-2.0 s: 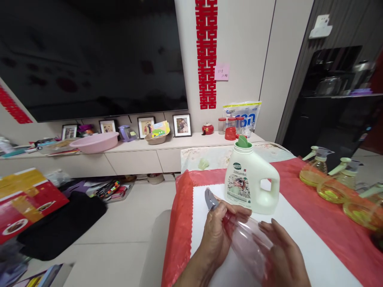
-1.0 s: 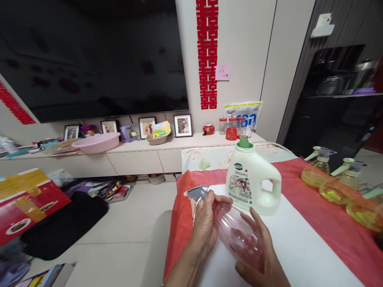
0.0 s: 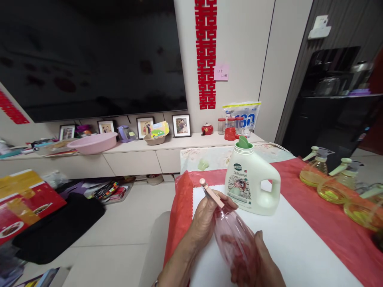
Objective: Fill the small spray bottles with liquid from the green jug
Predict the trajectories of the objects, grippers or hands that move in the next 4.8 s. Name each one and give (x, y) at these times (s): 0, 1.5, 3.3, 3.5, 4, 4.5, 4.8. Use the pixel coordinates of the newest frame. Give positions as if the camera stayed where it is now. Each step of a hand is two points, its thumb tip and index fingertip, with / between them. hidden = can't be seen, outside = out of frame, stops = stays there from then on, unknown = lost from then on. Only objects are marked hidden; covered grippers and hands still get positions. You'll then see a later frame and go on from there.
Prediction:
pink spray bottle with grey trigger head: (232, 234) (243, 252) (243, 248) (243, 250) (243, 248) (244, 251) (243, 252)
left hand: (218, 194)/(226, 200) (261, 258)/(256, 229) (263, 280)/(248, 229) (263, 277)/(247, 228) (264, 278)/(246, 225) (265, 277)/(248, 226) (261, 264)/(238, 219)
right hand: (254, 226)/(225, 234) (244, 235)/(232, 216) (254, 235)/(246, 217) (248, 236)/(239, 224) (251, 233)/(239, 223) (250, 237)/(241, 227) (247, 234)/(244, 227)

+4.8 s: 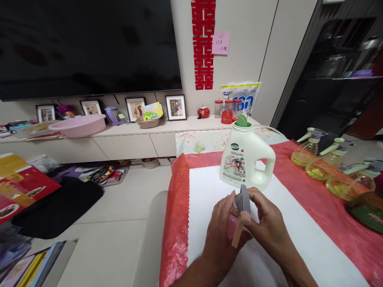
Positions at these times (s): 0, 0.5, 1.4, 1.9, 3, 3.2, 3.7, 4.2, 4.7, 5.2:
left hand: (251, 230)/(233, 194) (248, 231)/(237, 200) (249, 231)/(238, 201) (248, 229)/(232, 197) (244, 208)/(239, 201) (246, 208)/(240, 201) (246, 209)/(242, 198) (242, 207)/(239, 202) (235, 204)/(237, 198) (233, 205)/(242, 199)
right hand: (241, 207)/(238, 201) (233, 207)/(235, 201) (237, 211)/(229, 191) (235, 207)/(229, 196) (246, 208)/(235, 197) (244, 207)/(235, 200) (244, 208)/(235, 199) (245, 208)/(238, 207) (245, 207)/(243, 209) (241, 210)/(235, 198)

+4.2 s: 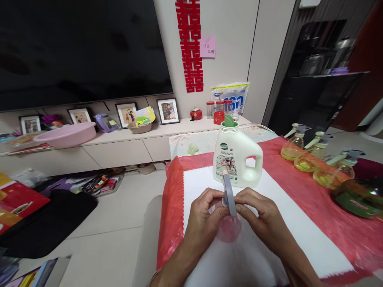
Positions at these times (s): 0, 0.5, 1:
left hand: (232, 204)/(229, 200) (226, 202)/(227, 196) (223, 203)/(231, 197)
right hand: (235, 204)/(228, 204) (235, 204)/(233, 206) (232, 208)/(226, 196)

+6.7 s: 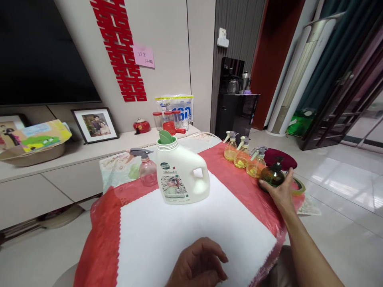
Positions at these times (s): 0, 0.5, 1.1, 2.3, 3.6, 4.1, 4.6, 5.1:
dark green round bottle: (272, 178) (263, 182) (192, 231) (176, 228) (178, 234) (182, 235) stops
black pump head with tube: (278, 163) (272, 166) (191, 215) (180, 207) (180, 216) (177, 219) (98, 204) (109, 222)
left hand: (218, 281)/(225, 263) (214, 266)/(216, 247) (203, 245)/(183, 208) (189, 232)/(172, 209) (180, 232)/(176, 209) (184, 233)/(185, 219) (106, 200)/(105, 197) (121, 209)/(115, 211)
right hand: (260, 179)/(291, 167) (251, 184)/(280, 166) (188, 255)/(198, 199) (174, 218)/(179, 210) (188, 231)/(179, 198) (188, 269)/(173, 213) (191, 260)/(178, 212) (191, 261)/(178, 213)

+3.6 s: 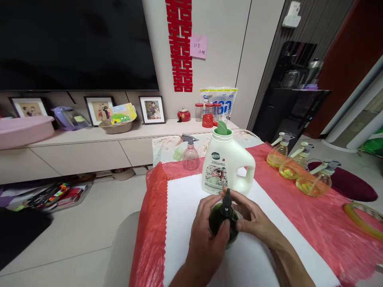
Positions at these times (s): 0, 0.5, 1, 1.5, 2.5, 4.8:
black pump head with tube: (227, 206) (225, 208) (165, 173) (164, 189) (166, 202) (166, 202)
left hand: (227, 221)/(224, 199) (232, 224)/(235, 211) (173, 172)/(169, 169) (173, 182)/(168, 182) (238, 232)/(218, 195) (230, 239)/(211, 200)
right hand: (237, 223)/(224, 189) (233, 257)/(216, 201) (233, 251)/(218, 202) (233, 251)/(218, 203) (249, 206)/(242, 193) unknown

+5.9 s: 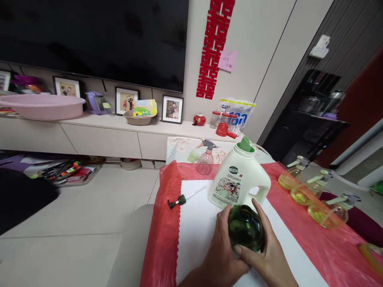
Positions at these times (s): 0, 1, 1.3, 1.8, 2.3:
dark green round bottle: (245, 229) (274, 147) (271, 144) (270, 138) (270, 134)
left hand: (251, 259)/(231, 208) (239, 262)/(240, 224) stops
right hand: (238, 237)/(255, 201) (274, 158)/(274, 129) (275, 153)/(267, 126) (279, 145)/(262, 125) (281, 140)/(262, 124)

